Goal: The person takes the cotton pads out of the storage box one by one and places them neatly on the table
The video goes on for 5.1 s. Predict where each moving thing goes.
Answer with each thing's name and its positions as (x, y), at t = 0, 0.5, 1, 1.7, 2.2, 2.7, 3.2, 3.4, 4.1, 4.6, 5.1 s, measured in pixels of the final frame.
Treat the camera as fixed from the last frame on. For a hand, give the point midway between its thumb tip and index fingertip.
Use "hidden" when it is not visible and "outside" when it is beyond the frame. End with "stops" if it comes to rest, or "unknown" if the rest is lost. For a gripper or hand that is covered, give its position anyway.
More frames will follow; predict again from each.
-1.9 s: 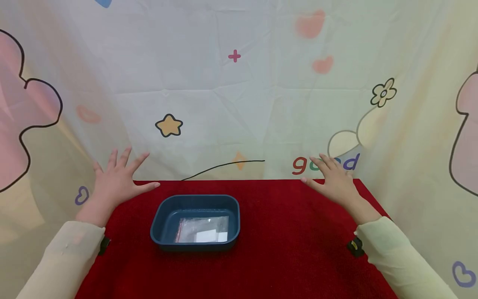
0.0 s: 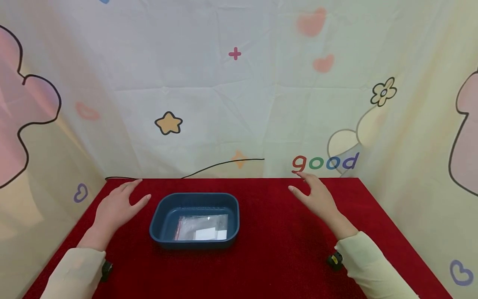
left hand: (154, 188) (155, 192) (157, 195) (158, 198) (162, 201) (164, 203) stops
right hand: (293, 179) (286, 181) (279, 184) (270, 187) (262, 191) (255, 194) (249, 195) (247, 195) (235, 193) (227, 190) (222, 188)

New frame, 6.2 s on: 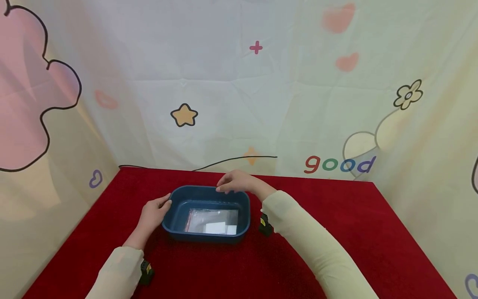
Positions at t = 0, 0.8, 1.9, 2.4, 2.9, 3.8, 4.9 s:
clear zip bag with white cotton pad: (208, 222) (208, 222) (208, 222) (208, 221) (207, 221) (207, 215) (204, 202)
right hand: (221, 187) (216, 195) (212, 205) (214, 208) (215, 208) (214, 204) (214, 191)

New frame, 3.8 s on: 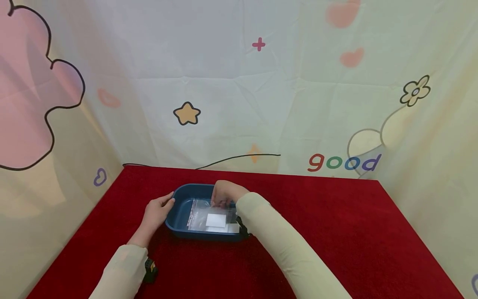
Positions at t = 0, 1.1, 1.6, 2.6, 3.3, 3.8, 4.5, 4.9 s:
clear zip bag with white cotton pad: (210, 213) (207, 200) (207, 194) (213, 190) (226, 192) (240, 196) (261, 200) (268, 204)
right hand: (217, 202) (216, 189) (218, 183) (224, 181) (239, 186) (253, 191) (272, 197) (278, 202)

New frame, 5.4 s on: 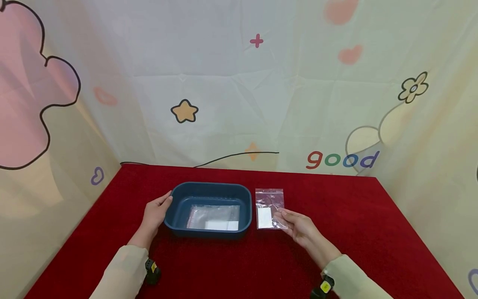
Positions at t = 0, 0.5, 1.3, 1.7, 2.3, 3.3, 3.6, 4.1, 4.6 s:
clear zip bag with white cotton pad: (270, 208) (268, 212) (267, 216) stops
right hand: (277, 205) (275, 209) (276, 213) (276, 213) (276, 215) (283, 216) (284, 209) (280, 191) (265, 181)

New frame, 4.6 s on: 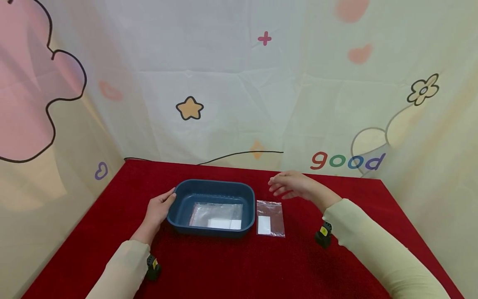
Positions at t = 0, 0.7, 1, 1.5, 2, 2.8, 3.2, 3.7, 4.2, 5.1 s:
right hand: (269, 181) (252, 177) (245, 177) (234, 176) (223, 183) (217, 195) (217, 199) (218, 204) (219, 202) (216, 194)

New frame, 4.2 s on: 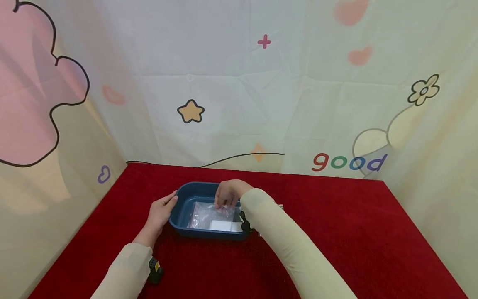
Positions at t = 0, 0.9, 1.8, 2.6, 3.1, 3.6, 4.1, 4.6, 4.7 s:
clear zip bag with white cotton pad: (213, 216) (210, 209) (209, 198) (212, 196) (215, 196) (225, 200) (237, 200) (251, 202) (254, 203)
right hand: (221, 204) (218, 196) (217, 186) (222, 186) (227, 186) (239, 190) (250, 192) (262, 194) (265, 195)

